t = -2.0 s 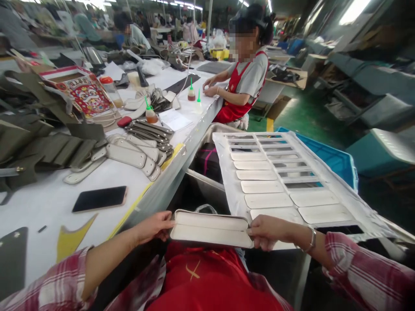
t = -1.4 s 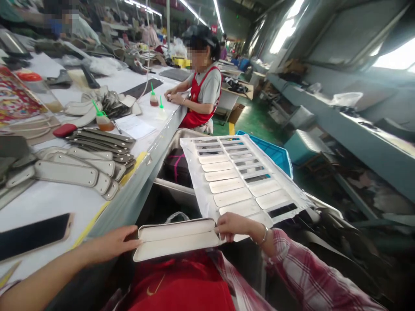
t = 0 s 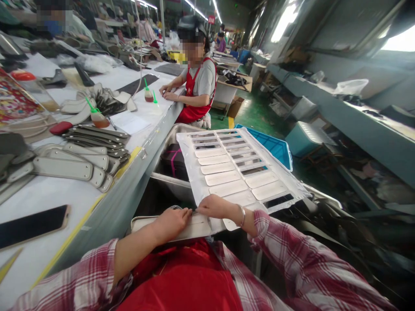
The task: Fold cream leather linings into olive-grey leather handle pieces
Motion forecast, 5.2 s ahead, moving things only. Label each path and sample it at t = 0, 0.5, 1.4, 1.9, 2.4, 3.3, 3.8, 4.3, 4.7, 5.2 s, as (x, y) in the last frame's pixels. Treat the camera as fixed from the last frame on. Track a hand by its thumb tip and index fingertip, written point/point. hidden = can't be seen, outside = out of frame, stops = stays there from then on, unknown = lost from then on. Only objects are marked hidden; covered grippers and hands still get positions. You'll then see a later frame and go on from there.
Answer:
olive-grey leather piece with cream lining: (171, 228) (169, 228) (166, 227) (164, 228) (163, 228) (166, 228) (167, 230) (167, 228) (167, 227) (166, 224)
left hand: (183, 219)/(193, 212) (172, 217)/(183, 217) (150, 222)/(167, 212) (138, 223)/(153, 214) (128, 224)/(142, 217) (184, 241)/(186, 230) (188, 237)/(190, 237) (188, 232)/(187, 234) (188, 228)/(187, 232) (187, 224)/(186, 229)
right hand: (198, 210)/(203, 216) (194, 211)/(189, 210) (167, 213)/(163, 215) (154, 215)/(150, 216) (139, 218)/(136, 221) (207, 234)/(204, 221) (207, 236)/(203, 236) (205, 231)/(209, 225) (200, 227)/(198, 241) (192, 224)/(190, 235)

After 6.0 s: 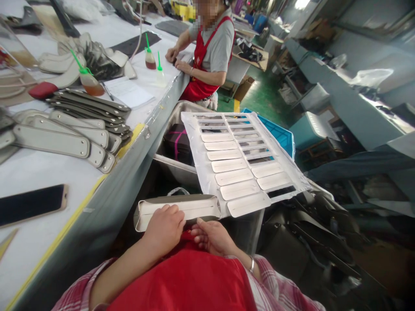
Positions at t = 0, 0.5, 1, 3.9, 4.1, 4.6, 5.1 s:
olive-grey leather piece with cream lining: (178, 211) (177, 211) (176, 211) (191, 235) (189, 226) (187, 214) (183, 212)
yellow forked flat tool: (6, 244) (6, 244) (6, 244) (195, 245) (252, 238) (242, 209) (232, 196)
left hand: (184, 218)/(179, 225) (183, 217)/(180, 223) (161, 220)/(158, 225) (174, 304)/(192, 285) (208, 251)/(224, 238) (213, 202)/(218, 203) (211, 196)/(220, 188)
right hand: (198, 218)/(193, 227) (187, 218)/(183, 229) (179, 218)/(174, 229) (197, 256)/(178, 241) (251, 218)/(236, 212) (225, 203)/(226, 207) (213, 187)/(214, 190)

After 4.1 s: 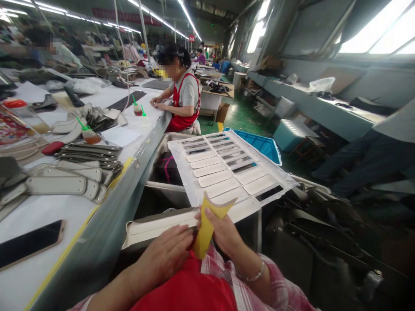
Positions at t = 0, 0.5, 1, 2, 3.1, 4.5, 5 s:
olive-grey leather piece with cream lining: (162, 227) (168, 224) (164, 223) (164, 227) (164, 232) (170, 228) (166, 226)
yellow forked flat tool: (208, 224) (212, 200) (204, 189) (196, 183) (193, 189) (208, 192) (225, 224)
left hand: (182, 248)/(192, 232) (190, 209)/(197, 210) (188, 203)/(198, 196) (192, 206)/(196, 213) (187, 208)/(187, 216) (196, 208)/(199, 213) (203, 234)/(199, 206)
right hand: (208, 209)/(202, 209) (203, 208)/(207, 213) (193, 197)/(196, 200) (186, 201)/(193, 206) (183, 205)/(189, 209) (191, 206)/(198, 209) (217, 211)/(216, 225)

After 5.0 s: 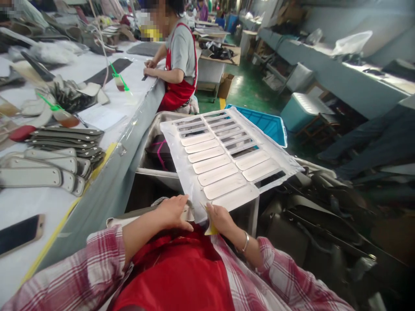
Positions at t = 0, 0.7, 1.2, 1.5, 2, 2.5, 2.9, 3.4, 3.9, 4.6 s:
yellow forked flat tool: (211, 225) (218, 251) (211, 232) (206, 222) (204, 221) (200, 220) (199, 223) (197, 224) (194, 220) (194, 216)
left hand: (190, 230)/(188, 197) (191, 219)/(193, 198) (189, 219)/(193, 196) (188, 216)/(194, 195) (183, 213)/(194, 197) (179, 215)/(191, 198) (174, 221)/(189, 199) (191, 236)/(189, 197) (194, 223)/(188, 194) (192, 212)/(192, 192)
right hand: (208, 203)/(208, 216) (215, 257)/(209, 246) unknown

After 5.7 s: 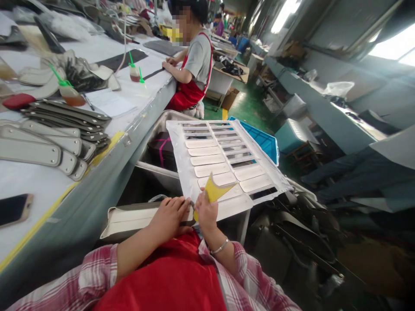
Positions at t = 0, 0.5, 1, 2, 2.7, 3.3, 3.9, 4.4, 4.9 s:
yellow forked flat tool: (209, 195) (205, 183) (210, 194) (192, 200) (159, 190) (115, 192) (113, 193) (117, 192) (121, 191)
left hand: (191, 227)/(191, 199) (190, 227)/(190, 201) (187, 225)/(189, 202) (187, 237)/(186, 204) (88, 209)/(118, 201) (70, 211)/(113, 198) (90, 203)/(108, 209) (103, 211)/(113, 211) (99, 207)/(118, 208)
right hand: (206, 188)/(202, 187) (198, 179)/(197, 181) (201, 188)/(199, 188) (183, 195)/(187, 199) (154, 180)/(159, 186) (87, 201)/(110, 198) (81, 207)/(103, 201) (81, 210)/(105, 203) (86, 207)/(108, 203)

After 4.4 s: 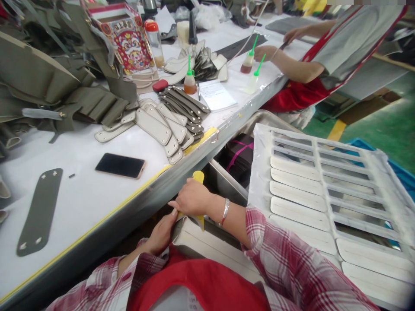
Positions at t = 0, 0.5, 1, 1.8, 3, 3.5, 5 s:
olive-grey leather piece with cream lining: (215, 251) (215, 251) (215, 253) (207, 244) (208, 260) (216, 261) (209, 262)
yellow forked flat tool: (195, 200) (199, 201) (207, 215) (203, 210) (216, 306) (222, 309) (190, 291)
left hand: (180, 215)/(184, 213) (179, 211)/(190, 215) (186, 213)/(196, 208) (185, 212)/(193, 204) (184, 227)/(188, 221) (177, 214)/(191, 217) (171, 209)/(191, 215)
right hand: (168, 206)/(182, 203) (171, 205)/(184, 205) (183, 205)/(193, 211) (184, 201)/(195, 208) (219, 304)/(218, 301) (224, 309)/(219, 298) (198, 298)/(197, 294)

